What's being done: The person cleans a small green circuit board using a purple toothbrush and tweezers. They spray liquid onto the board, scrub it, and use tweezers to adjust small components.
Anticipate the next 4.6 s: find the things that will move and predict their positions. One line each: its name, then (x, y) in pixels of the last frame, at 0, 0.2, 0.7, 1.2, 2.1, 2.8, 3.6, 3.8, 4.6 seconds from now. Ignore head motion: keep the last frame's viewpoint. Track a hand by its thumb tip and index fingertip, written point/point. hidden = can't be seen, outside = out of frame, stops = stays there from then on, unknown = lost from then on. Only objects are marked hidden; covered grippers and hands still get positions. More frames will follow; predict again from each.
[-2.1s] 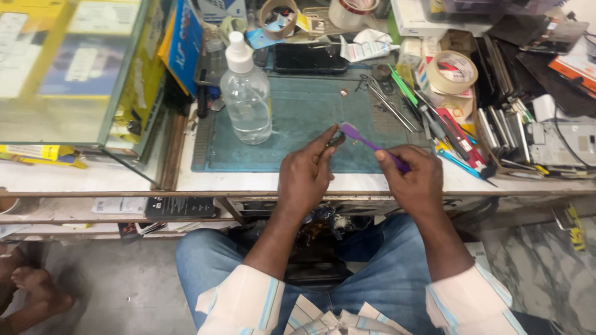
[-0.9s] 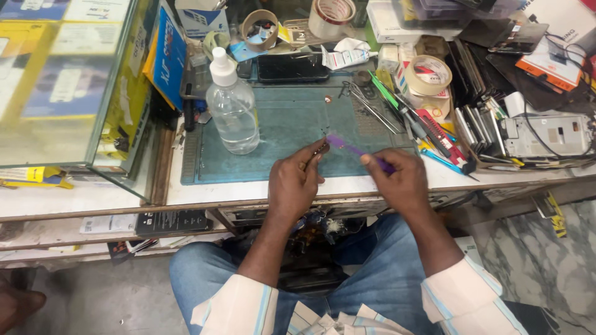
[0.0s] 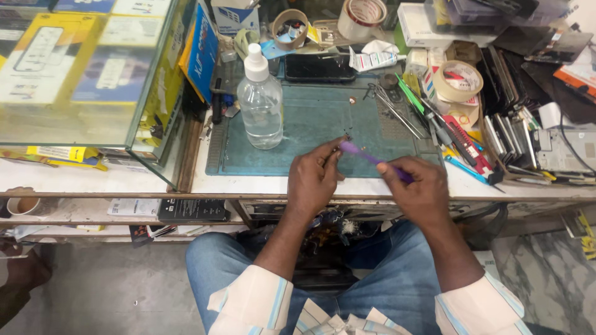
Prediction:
purple toothbrush: (375, 162) (380, 157) (380, 157) (390, 140) (364, 157) (356, 159) (363, 158) (363, 159) (371, 158)
small green circuit board: (335, 152) (339, 148) (339, 151) (339, 148) (330, 154) (328, 160) (330, 163) (334, 160) (338, 159)
left hand: (339, 154)/(344, 135) (337, 155)/(342, 137) (340, 157)/(345, 140) (341, 153)/(346, 138) (343, 154)/(348, 139) (348, 158)/(348, 147) (348, 165)/(344, 155) stops
right hand: (376, 167)/(383, 166) (379, 162)/(389, 162) (383, 165)/(392, 166) (393, 154)/(390, 159) (358, 159)/(360, 149) (348, 165)/(349, 157) (355, 161)/(356, 158) (354, 163)/(356, 158) (357, 162)/(356, 149)

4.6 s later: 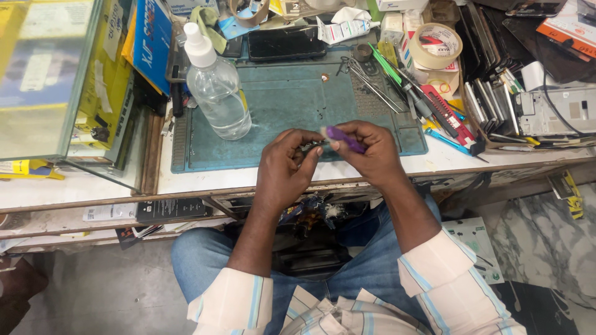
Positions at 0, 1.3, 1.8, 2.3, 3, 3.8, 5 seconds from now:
purple toothbrush: (347, 140) (371, 145) (357, 149) (346, 119) (352, 122) (347, 148) (365, 131)
small green circuit board: (311, 145) (301, 148) (302, 149) (313, 145) (324, 143) (310, 134) (308, 131)
left hand: (319, 150)/(316, 142) (314, 148)/(308, 146) (319, 147)/(314, 145) (326, 151)/(322, 139) (326, 156)/(324, 132) (312, 141)/(310, 119) (307, 141)/(304, 119)
right hand: (333, 147)/(331, 132) (368, 151)/(375, 152) (370, 154)/(380, 157) (341, 142)/(340, 138) (345, 138)/(346, 140) (353, 156)/(357, 146) (369, 137)/(373, 129)

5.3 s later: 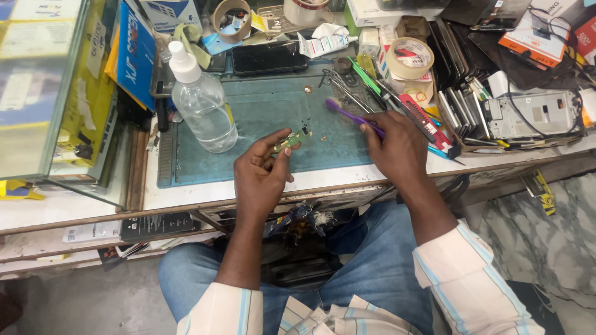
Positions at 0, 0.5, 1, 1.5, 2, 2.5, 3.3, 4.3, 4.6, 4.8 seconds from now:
small green circuit board: (292, 140) (296, 143) (296, 139) (294, 139) (296, 143) (298, 143) (295, 150) (296, 156) stops
metal tweezers: (353, 98) (356, 99) (347, 125) (347, 140) (342, 136) (345, 137) (335, 140) (335, 152) stops
left hand: (288, 150)/(287, 131) (294, 151)/(293, 133) (295, 146)/(296, 131) (294, 143)/(297, 132) (298, 146)/(299, 135) (298, 146)/(296, 137) (282, 152)/(278, 152) (286, 161)/(281, 157) stops
right hand: (364, 127)/(368, 120) (370, 104)/(366, 98) (324, 129)/(327, 119) (320, 139)/(322, 131) (311, 142)/(316, 125) (317, 140)/(322, 129) (312, 138)/(313, 125) (310, 153)/(312, 148) stops

